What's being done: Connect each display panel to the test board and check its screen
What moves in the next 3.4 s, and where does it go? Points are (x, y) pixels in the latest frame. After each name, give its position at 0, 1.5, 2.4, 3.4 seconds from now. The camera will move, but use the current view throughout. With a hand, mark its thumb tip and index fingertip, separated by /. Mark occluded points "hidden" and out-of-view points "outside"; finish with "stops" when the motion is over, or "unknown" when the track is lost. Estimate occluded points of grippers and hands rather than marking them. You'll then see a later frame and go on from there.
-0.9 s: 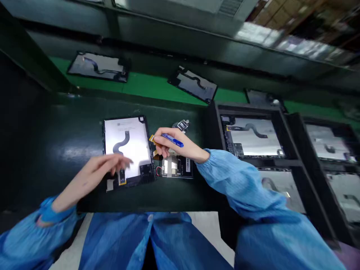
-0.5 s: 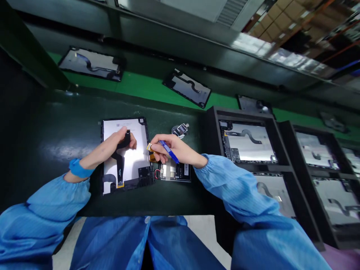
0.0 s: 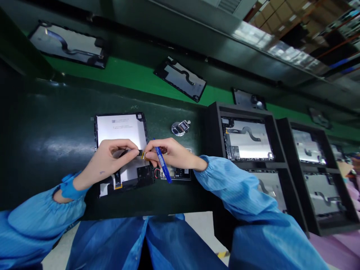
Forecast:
blue marker pen: (164, 165) (161, 163) (223, 216) (142, 198)
left hand: (139, 152)/(137, 157) (142, 155)/(140, 162) (143, 156)/(140, 163) (112, 131)/(112, 116)
right hand: (144, 157)/(146, 159) (143, 158)/(146, 159) (184, 190)/(173, 183) (120, 176)/(128, 187)

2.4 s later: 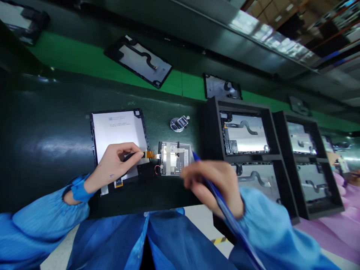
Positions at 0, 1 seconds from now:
blue marker pen: (225, 208) (144, 194)
left hand: (144, 154)/(141, 161) (110, 129)/(109, 113)
right hand: (187, 186)/(175, 179) (121, 174)/(130, 184)

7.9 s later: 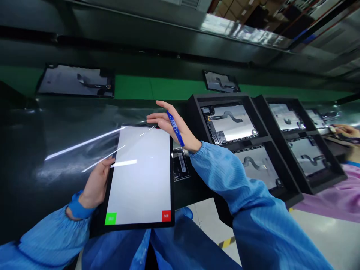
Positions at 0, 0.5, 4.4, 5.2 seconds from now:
black-framed display panel: (142, 175) (142, 178) (142, 163) (142, 163)
clear protective film: (96, 150) (105, 147) (109, 163) (115, 159)
right hand: (158, 122)/(156, 102) (157, 118)/(154, 109) (159, 118)/(154, 112) (161, 118)/(153, 113)

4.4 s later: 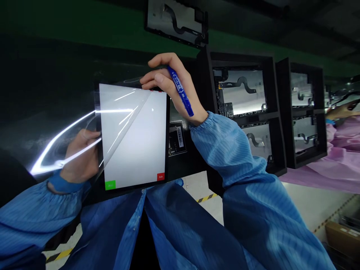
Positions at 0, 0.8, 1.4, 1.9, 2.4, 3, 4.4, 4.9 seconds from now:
black-framed display panel: (134, 137) (133, 136) (104, 111) (35, 77) (41, 74) (59, 93) hidden hidden
blue marker pen: (181, 92) (183, 94) (123, 52) outside hidden (105, 141) (185, 142) (146, 123)
clear protective film: (87, 135) (95, 130) outside hidden outside hidden hidden hidden
left hand: (101, 134)/(95, 135) (99, 131)/(103, 124) (60, 101)/(74, 98) outside outside outside/(0, 62) unknown
right hand: (156, 68)/(149, 65) (160, 68)/(147, 63) (57, 4)/outside unknown

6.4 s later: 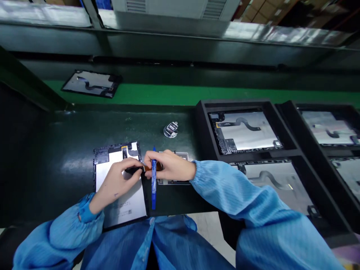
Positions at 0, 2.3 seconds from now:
black-framed display panel: (120, 186) (103, 147)
blue marker pen: (154, 180) (174, 130)
left hand: (140, 169)/(144, 169) (76, 165)/(77, 152)
right hand: (145, 175)/(151, 169) (171, 123)/(171, 114)

